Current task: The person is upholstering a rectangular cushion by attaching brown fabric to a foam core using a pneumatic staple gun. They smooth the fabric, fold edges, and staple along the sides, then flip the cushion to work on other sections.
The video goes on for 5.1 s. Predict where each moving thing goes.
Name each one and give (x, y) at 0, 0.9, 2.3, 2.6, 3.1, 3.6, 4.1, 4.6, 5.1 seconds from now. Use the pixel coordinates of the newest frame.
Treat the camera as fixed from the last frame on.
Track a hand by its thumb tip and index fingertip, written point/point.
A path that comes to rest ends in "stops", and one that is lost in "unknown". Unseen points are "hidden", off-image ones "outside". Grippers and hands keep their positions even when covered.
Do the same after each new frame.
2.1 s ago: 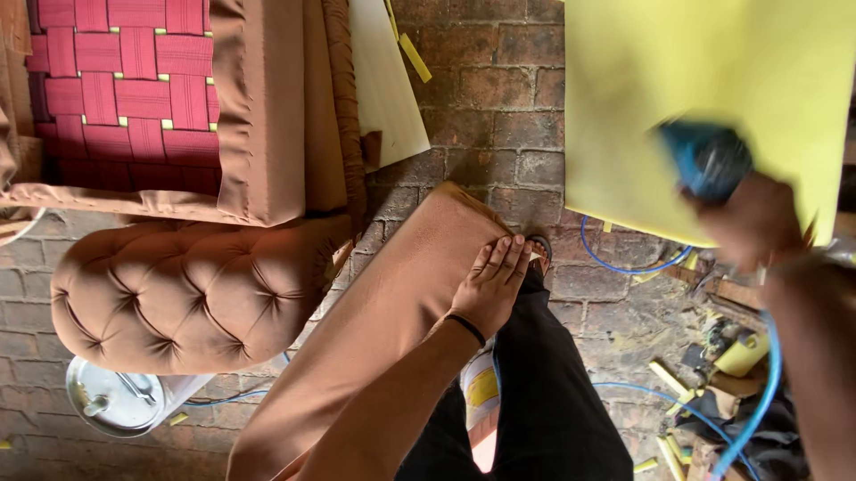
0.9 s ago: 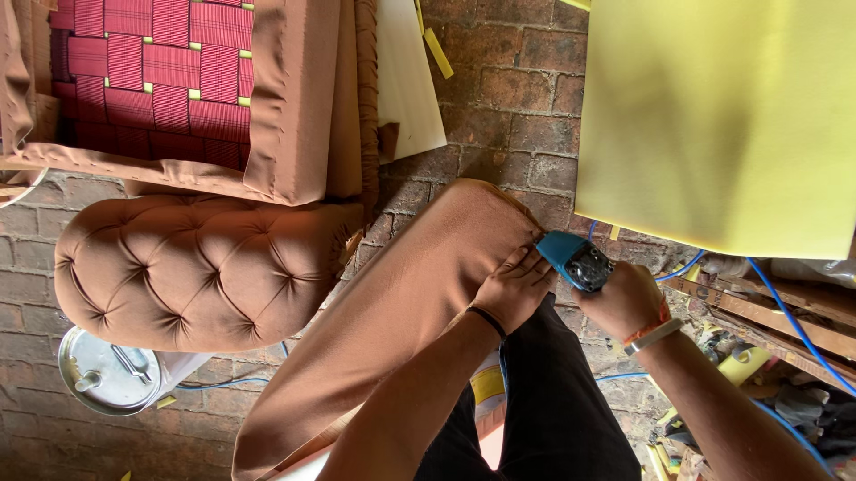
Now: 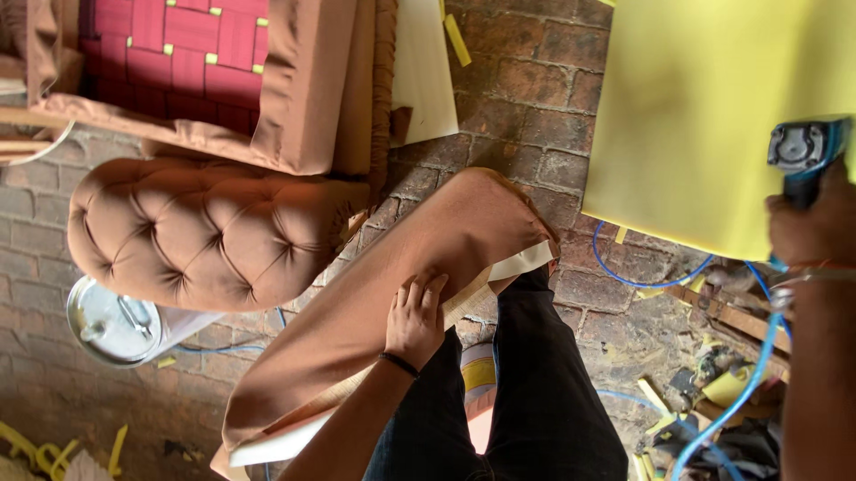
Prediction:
blue pneumatic staple gun with air hose: (807, 158) (790, 155) (790, 155) (790, 155) (802, 146) (560, 275) (537, 287) (511, 304) (468, 317)
long rectangular cushion covered in brown fabric: (381, 307) (382, 302) (390, 279) (389, 280) (393, 288) (388, 289) (385, 289) (390, 289) (396, 287)
left hand: (440, 303)/(439, 275) (439, 272)/(441, 269) (476, 246)/(480, 202) (491, 272)/(495, 227) (491, 274)/(497, 228) (495, 271)/(501, 225) (502, 278)/(504, 222) (493, 292)/(489, 225) (445, 352)/(420, 291)
right hand: (758, 197)/(791, 189) (483, 256)/(467, 243) (491, 294)/(483, 280) (495, 293)/(502, 291) (756, 177)/(769, 177) (563, 305)/(574, 291) (544, 317)/(555, 308) (526, 329)/(532, 311) (493, 338)/(496, 318)

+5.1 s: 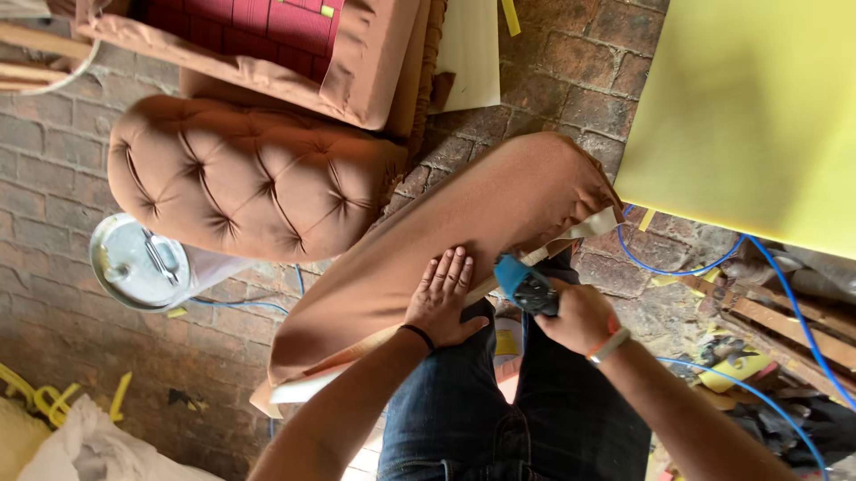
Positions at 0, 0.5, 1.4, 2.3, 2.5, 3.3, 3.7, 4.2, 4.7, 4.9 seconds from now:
blue pneumatic staple gun with air hose: (526, 286) (478, 303) (493, 175) (500, 181) (479, 182) (360, 227) stops
long rectangular cushion covered in brown fabric: (441, 254) (445, 248) (416, 249) (437, 231) (425, 229) (359, 257) (376, 246) (401, 237) (413, 234) (405, 235)
left hand: (486, 320)/(464, 259) (420, 323)/(388, 285) (321, 349)/(296, 341) (328, 334)/(313, 320) (321, 339)/(314, 334) (293, 333)/(289, 318) (325, 343)/(312, 331) (352, 351)/(344, 349) (354, 340)/(339, 337) (356, 339)/(345, 334)
right hand: (538, 310)/(542, 291) (504, 312)/(500, 296) (526, 207)/(510, 162) (540, 213)/(540, 170) (529, 212)/(526, 173) (321, 298)/(303, 301) (320, 314)/(312, 309) (335, 356)/(328, 326) (397, 184)/(421, 180) (354, 228)/(364, 216)

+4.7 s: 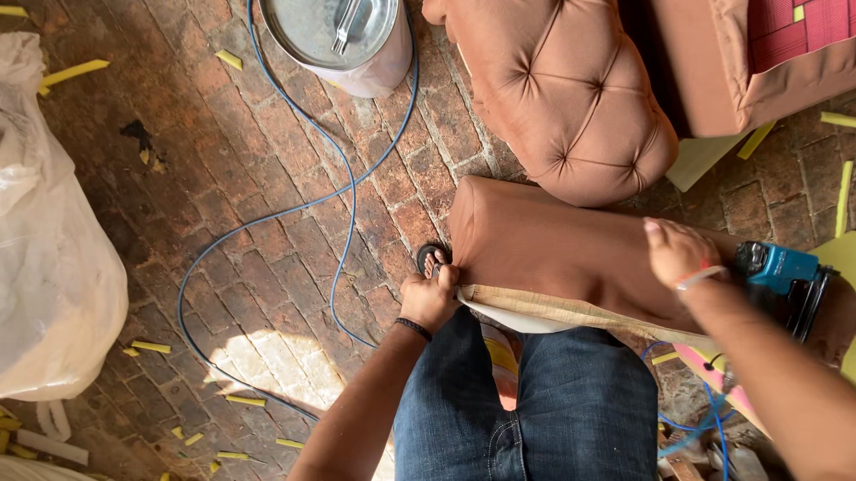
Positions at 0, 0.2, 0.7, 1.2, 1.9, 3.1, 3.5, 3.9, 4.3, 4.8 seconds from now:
blue pneumatic staple gun with air hose: (782, 277) (782, 277) (782, 277) (760, 280) (497, 313) (775, 295) (778, 323) (808, 338) stops
long rectangular cushion covered in brown fabric: (629, 267) (631, 265) (628, 265) (636, 274) (626, 273) (647, 281) (652, 285) (647, 283) stops
left hand: (459, 288)/(453, 276) (456, 287)/(455, 277) (452, 279)/(452, 268) (461, 285)/(458, 275) (469, 276)/(464, 267) (528, 282)/(549, 266) (546, 285)/(550, 272) (536, 268)/(536, 264) (545, 302)/(539, 270) (526, 312)/(533, 276)
right hand: (651, 216)/(655, 226) (589, 216)/(586, 208) (587, 266)/(602, 244) (720, 297)/(765, 290) (532, 310)/(532, 292) (713, 313)/(764, 285) (701, 331)/(753, 306) (570, 290)/(575, 274) (547, 314)/(565, 274) (541, 320)/(562, 278)

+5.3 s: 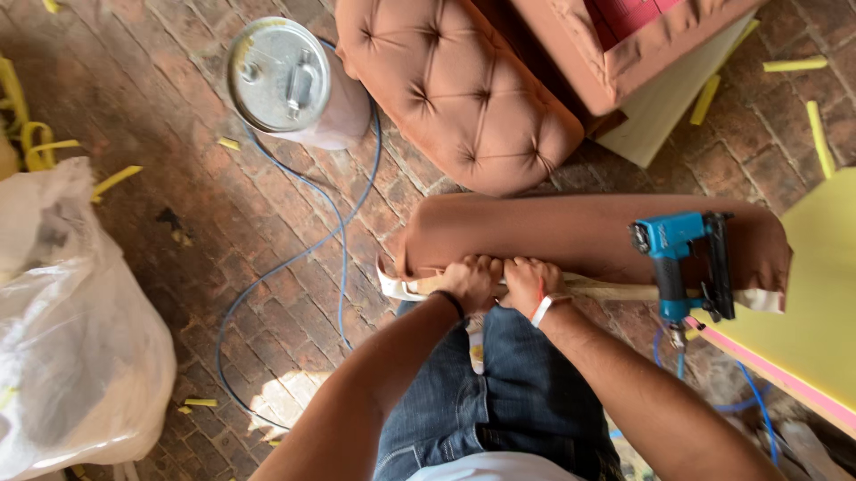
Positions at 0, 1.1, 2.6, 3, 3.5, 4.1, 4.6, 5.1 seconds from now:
blue pneumatic staple gun with air hose: (678, 250) (678, 250) (539, 312) (489, 298) (454, 286) (573, 297) outside outside
long rectangular cushion covered in brown fabric: (588, 244) (582, 264) (608, 258) (605, 247) (611, 244) (594, 255) (610, 248) (610, 248)
left hand: (494, 293)/(490, 271) (513, 308)/(539, 274) (515, 315)/(522, 252) (474, 318)/(464, 259) (450, 313)/(435, 263) (470, 306)/(473, 268) (687, 332)/(716, 223) (792, 458)/(791, 387)
right hand: (506, 301)/(511, 271) (525, 310)/(536, 308) (541, 344)/(553, 328) (520, 323)/(525, 300) (501, 308)/(508, 293) (571, 287)/(572, 276) (756, 314)/(732, 281) outside

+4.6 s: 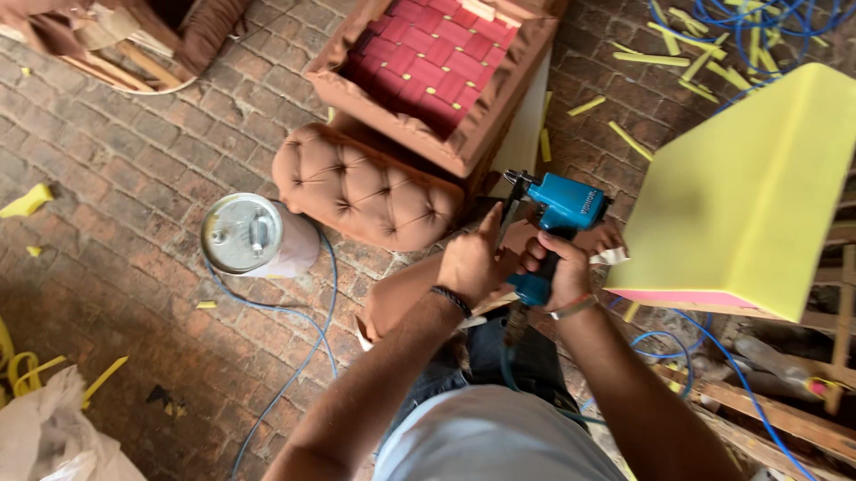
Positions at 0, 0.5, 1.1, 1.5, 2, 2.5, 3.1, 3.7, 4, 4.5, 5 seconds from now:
blue pneumatic staple gun with air hose: (559, 218) (667, 254) outside outside outside outside outside outside (723, 243) (521, 247) (536, 233)
long rectangular cushion covered in brown fabric: (461, 274) (461, 274) (461, 274) (461, 274) (461, 274) (461, 274) (461, 274) (461, 274) (461, 274) (493, 278) (489, 266)
left hand: (512, 255)/(494, 196) (589, 294)/(576, 261) (722, 403)/(719, 389) (827, 440)/(827, 425) outside/(833, 469) outside outside (822, 358)/(801, 336) (634, 239)/(628, 250) (468, 283)/(473, 292) (430, 323)/(412, 299)
right hand: (545, 233)/(533, 224) (654, 258)/(634, 243) (798, 468)/(790, 450) outside outside outside outside outside (706, 235)/(677, 234) (517, 269)/(518, 264) (540, 258)/(540, 224)

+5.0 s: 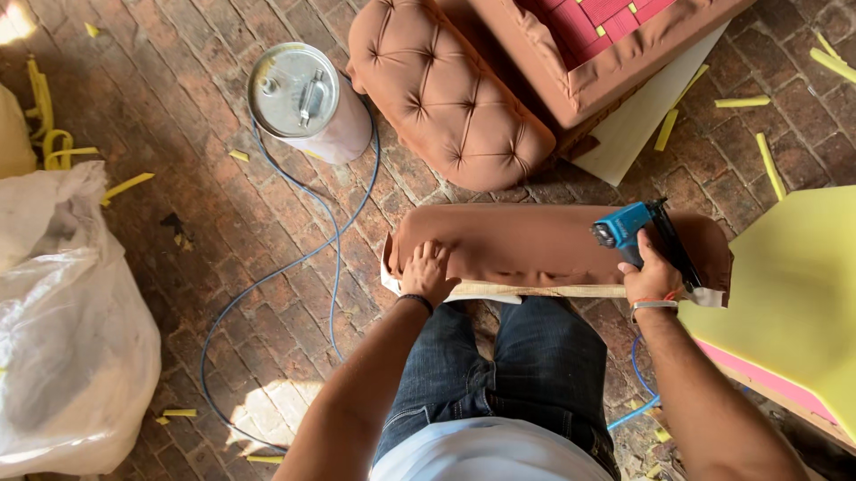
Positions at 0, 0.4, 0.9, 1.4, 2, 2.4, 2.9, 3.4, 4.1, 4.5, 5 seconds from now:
blue pneumatic staple gun with air hose: (633, 235) (635, 230) (634, 230) (634, 230) (634, 230) (634, 230) (634, 230) (634, 230) (618, 243) (514, 290) (486, 292)
long rectangular cushion covered in brown fabric: (555, 250) (557, 248) (559, 246) (556, 244) (565, 242) (566, 246) (572, 249) (576, 259) (570, 264) (576, 262) (582, 264)
left hand: (459, 282)/(449, 247) (453, 263)/(461, 253) (469, 256)/(468, 255) (465, 256)/(467, 256) (460, 257)/(462, 247) (458, 248)/(453, 237) (464, 210)/(463, 211) (480, 267)/(503, 242) (478, 297)/(497, 261) (483, 303)/(501, 264) (477, 309)/(499, 264)
right hand: (617, 264)/(639, 226) (622, 260)/(645, 224) (531, 270)/(530, 239) (488, 265)/(481, 255) (477, 263)/(474, 250) (458, 263)/(465, 249) (466, 267)/(469, 268) (459, 287)/(461, 286) (597, 280)/(641, 251) (510, 328)/(516, 341) (487, 331)/(491, 336)

